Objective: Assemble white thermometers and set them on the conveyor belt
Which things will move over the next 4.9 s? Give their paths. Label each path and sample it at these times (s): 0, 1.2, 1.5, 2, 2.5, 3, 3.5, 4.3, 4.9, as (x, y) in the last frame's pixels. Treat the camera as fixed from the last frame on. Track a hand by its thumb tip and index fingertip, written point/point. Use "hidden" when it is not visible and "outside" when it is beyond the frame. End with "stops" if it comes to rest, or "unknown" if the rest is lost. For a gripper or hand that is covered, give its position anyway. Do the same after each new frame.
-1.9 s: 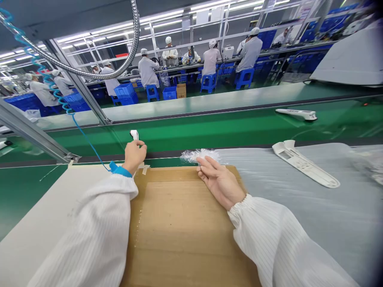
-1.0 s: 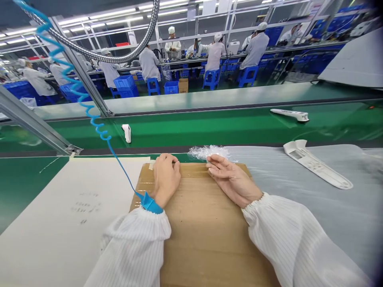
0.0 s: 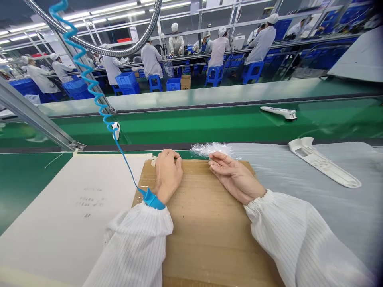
white thermometer body with circuit board: (279, 112) (279, 112) (279, 112) (279, 112) (279, 112) (279, 112) (279, 112) (201, 118) (190, 167)
left hand: (176, 159)/(180, 161) (174, 157)/(179, 164) (172, 162)/(180, 164) (174, 160)/(180, 162) (175, 159)/(179, 160) (187, 153)/(180, 146) (189, 155)/(182, 150) (178, 147)/(179, 150) (201, 166)/(204, 167)
right hand: (212, 165)/(215, 155) (213, 166)/(216, 156) (213, 166)/(216, 156) (213, 166)/(215, 155) (212, 166)/(215, 155) (211, 164)/(213, 155) (210, 164)/(211, 156) (206, 122)/(209, 118) (215, 150)/(213, 146)

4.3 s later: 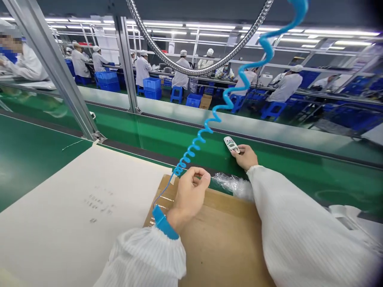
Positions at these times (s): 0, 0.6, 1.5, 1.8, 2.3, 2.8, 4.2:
white thermometer body with circuit board: (232, 147) (242, 213) (214, 184) (218, 186) (242, 202) (266, 196) (331, 247)
white thermometer cover shell: (350, 219) (350, 219) (377, 242) (382, 247) (256, 200) (256, 207) (291, 234)
left hand: (210, 174)/(209, 177) (236, 208)/(236, 207) (207, 173)/(204, 178) (219, 181)/(211, 182) (238, 195)/(222, 193) (221, 181)/(219, 175) (256, 219)/(250, 194)
right hand: (233, 150)/(236, 147) (262, 196)/(253, 188) (319, 208)/(317, 209) (371, 239)/outside (242, 190)/(246, 179) (255, 199)/(242, 182) (269, 194)/(250, 194)

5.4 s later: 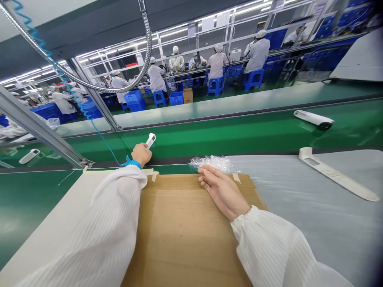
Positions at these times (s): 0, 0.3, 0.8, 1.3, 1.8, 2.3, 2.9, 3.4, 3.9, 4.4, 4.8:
white thermometer body with circuit board: (149, 143) (84, 151) stops
white thermometer cover shell: (149, 143) (84, 151) stops
white thermometer body with circuit board: (313, 119) (313, 119) (313, 119) (313, 119) (313, 119) (313, 119) (313, 119) (313, 119) (313, 119) (227, 127) (186, 164)
left hand: (149, 155)/(149, 147) (162, 158)/(162, 156) (180, 174)/(184, 174) (181, 174)/(183, 175) (181, 176)/(184, 177) (180, 176)/(186, 179) (183, 177)/(185, 176) (179, 171)/(181, 171) (184, 174)/(186, 178) (183, 174)/(186, 177) (188, 175)/(183, 158)
right hand: (204, 170)/(203, 167) (202, 172)/(203, 168) (202, 176)/(204, 169) (202, 177)/(204, 169) (202, 177)/(204, 169) (202, 177)/(204, 170) (202, 178)/(204, 170) (201, 178)/(203, 170) (210, 170)/(209, 164) (225, 137)/(225, 137) (203, 142)/(210, 149)

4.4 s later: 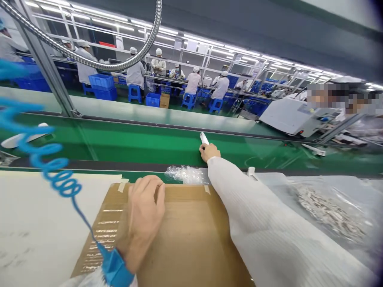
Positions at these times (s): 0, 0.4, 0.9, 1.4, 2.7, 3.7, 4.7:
white thermometer body with circuit board: (205, 141) (177, 183) (185, 216) (146, 191) (153, 190) (184, 195) (178, 212)
white thermometer cover shell: (252, 173) (252, 173) (252, 173) (252, 173) (178, 183) (178, 190) (170, 202)
left hand: (161, 185)/(164, 188) (168, 187)/(166, 167) (188, 209)/(190, 204) (158, 186)/(160, 187) (173, 184)/(166, 185) (176, 191)/(177, 179) (186, 196)/(183, 181)
right hand: (199, 148)/(199, 149) (194, 156)/(197, 163) (199, 189)/(198, 191) (193, 182)/(191, 187) (177, 184)/(182, 164) (187, 187)/(184, 175) (181, 185)/(174, 185)

